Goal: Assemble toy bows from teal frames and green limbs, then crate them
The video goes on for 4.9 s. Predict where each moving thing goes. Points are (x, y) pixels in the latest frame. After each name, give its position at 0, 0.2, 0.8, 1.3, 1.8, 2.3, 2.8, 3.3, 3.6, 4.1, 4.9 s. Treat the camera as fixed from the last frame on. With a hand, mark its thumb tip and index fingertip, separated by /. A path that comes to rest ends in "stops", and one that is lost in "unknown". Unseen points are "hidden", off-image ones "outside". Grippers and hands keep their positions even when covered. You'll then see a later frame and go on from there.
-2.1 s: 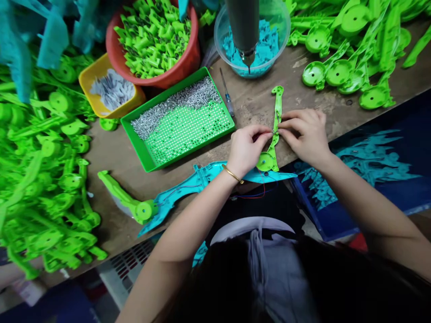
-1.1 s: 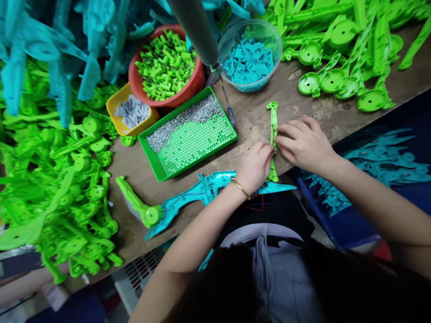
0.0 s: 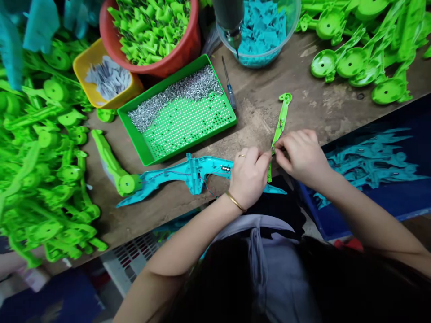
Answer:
green limb base half: (277, 136) (277, 134) (278, 136) (281, 127) (280, 127) (278, 131) (278, 130) (278, 129) (277, 134) (275, 137) (273, 136)
left hand: (270, 160)/(270, 153) (269, 162)/(272, 154) (272, 163)/(272, 155) (272, 161)/(276, 144) (266, 162)/(275, 142) (264, 162)/(274, 142) (264, 162)/(273, 143) (265, 162)/(272, 142) (266, 165)/(272, 142) (253, 176)/(258, 167) (228, 182)/(238, 174)
right hand: (276, 149)/(277, 150) (276, 147)/(277, 150) (290, 150)/(286, 146) (281, 134)/(281, 134) (284, 138)/(278, 133) (287, 145)/(275, 137) (282, 139)/(279, 136) (286, 142)/(276, 137) (287, 142)/(279, 136) (273, 163)/(266, 159) (263, 162)/(265, 161)

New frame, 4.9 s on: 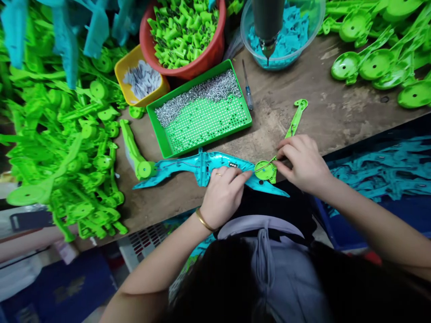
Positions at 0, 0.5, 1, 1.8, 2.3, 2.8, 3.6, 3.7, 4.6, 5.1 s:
teal bow frame: (203, 167) (199, 164) (192, 165) (188, 166) (189, 165) (193, 163) (192, 163) (196, 166) stops
green limb base half: (288, 136) (288, 136) (287, 137) (284, 142) (284, 141) (279, 141) stops
left hand: (242, 179)/(252, 172) (237, 168)/(246, 169) (232, 165)/(242, 166) (228, 164)/(240, 169) (235, 168)/(239, 171) (234, 173)/(237, 170) (243, 168)/(247, 156) (258, 172)/(256, 156) (288, 193)/(262, 156) (285, 192)/(275, 162)
right hand: (276, 162)/(278, 160) (264, 172)/(260, 165) (253, 178)/(257, 172) (250, 175)/(245, 173) (251, 176)/(245, 172) (302, 104)/(297, 105) unknown

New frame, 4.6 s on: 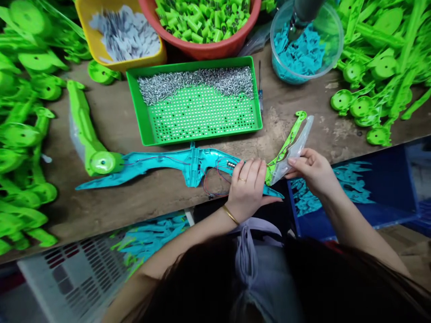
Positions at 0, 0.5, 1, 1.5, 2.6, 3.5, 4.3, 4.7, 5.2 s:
teal bow frame: (193, 164) (193, 162) (193, 164) (193, 167) (194, 161) (201, 169) (191, 171) stops
green limb base half: (283, 153) (282, 153) (281, 154) (288, 160) (283, 159) (303, 156) (303, 156) (303, 156) hidden
translucent grey limb insert: (296, 150) (291, 151) (292, 155) (302, 164) stops
green limb cover half: hidden hidden hidden hidden outside (323, 172) (297, 160) (296, 159) (294, 158)
left hand: (285, 202)/(265, 164) (281, 200)/(277, 171) (280, 199)/(276, 171) (279, 199)/(275, 174) (270, 193)/(273, 172) (306, 198)/(291, 184) (244, 186)/(249, 176) (246, 184)/(250, 174) (259, 190)/(263, 177)
right hand: (288, 160)/(292, 158) (298, 134)/(308, 130) (300, 122)/(306, 116) (352, 82)/(356, 79) outside (297, 209)/(300, 172) (260, 192)/(261, 167) (262, 192)/(262, 165) (261, 191)/(260, 159)

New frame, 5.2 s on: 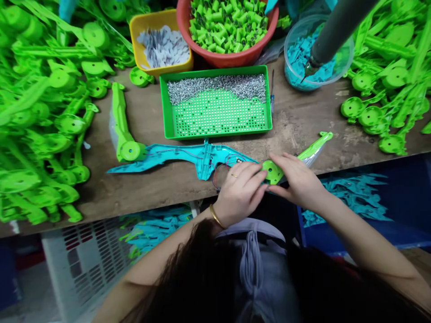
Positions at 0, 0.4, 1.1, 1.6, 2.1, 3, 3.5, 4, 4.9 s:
translucent grey limb insert: (311, 161) (311, 161) (306, 166) (328, 162) (324, 164) (316, 167) hidden hidden (326, 162)
green limb cover half: (302, 157) (296, 162) (297, 162) (318, 158) (314, 160) (314, 164) (309, 164) (309, 166) (309, 158)
left hand: (266, 187)/(270, 174) (279, 197)/(282, 179) (272, 192)/(281, 181) (312, 167)/(300, 163) (311, 168)/(300, 176) (296, 176)/(289, 176) (286, 181)/(278, 172) (282, 177)/(276, 167) (286, 177)/(278, 171)
right hand: (267, 188)/(268, 156) (316, 149)/(317, 128) (322, 141)/(327, 137) (344, 141)/(356, 131) (312, 157)/(314, 157) (303, 172)/(305, 159) (293, 174)/(299, 161) (284, 171)/(291, 164) (365, 119)/(342, 127)

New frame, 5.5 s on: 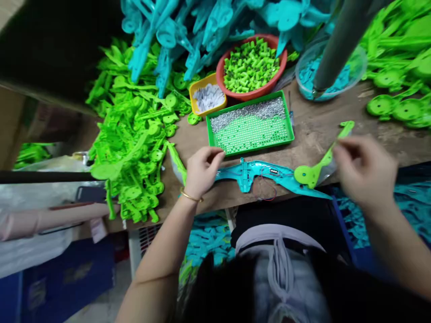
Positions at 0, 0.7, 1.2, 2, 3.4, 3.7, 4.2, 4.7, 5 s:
left hand: (229, 154)/(229, 154) (250, 173)/(258, 174) (245, 175)/(260, 174) (242, 175)/(243, 170) (249, 179)/(254, 174) (247, 178)/(244, 175) (251, 173)/(254, 172) (225, 175)/(227, 172) (235, 174)/(236, 173)
right hand: (330, 151)/(331, 143) (247, 199)/(241, 194) (250, 194)/(243, 190) (260, 178)/(251, 174) (253, 165)/(254, 165) (255, 166)/(254, 165) (253, 169)/(253, 166) (255, 168)/(254, 166) (254, 169)/(253, 169)

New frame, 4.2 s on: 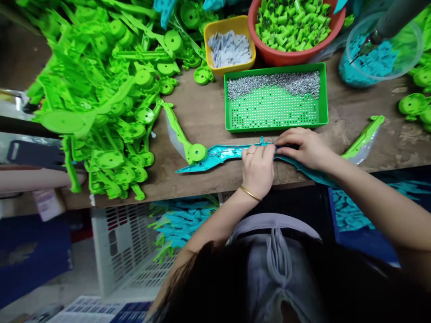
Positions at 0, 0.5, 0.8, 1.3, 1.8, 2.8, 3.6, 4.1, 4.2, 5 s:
teal bow frame: (266, 146) (262, 156) (262, 156) (268, 150) (272, 148) (277, 152) stops
left hand: (273, 153)/(274, 153) (242, 153)/(243, 149) (252, 153)/(252, 153) (276, 161)/(275, 161) (278, 153)/(276, 154) (280, 149)/(279, 150) (281, 147)/(279, 148) (281, 148)/(280, 148) (282, 148)/(280, 148) (277, 149)/(279, 151)
right hand: (276, 150)/(273, 147) (276, 150)/(274, 147) (276, 151)/(272, 151) (284, 156)/(273, 153) (282, 158)/(280, 154) (287, 160)/(281, 156) (287, 153)/(285, 150) (286, 152)/(283, 149) (286, 151)/(283, 148) (289, 146)/(286, 149)

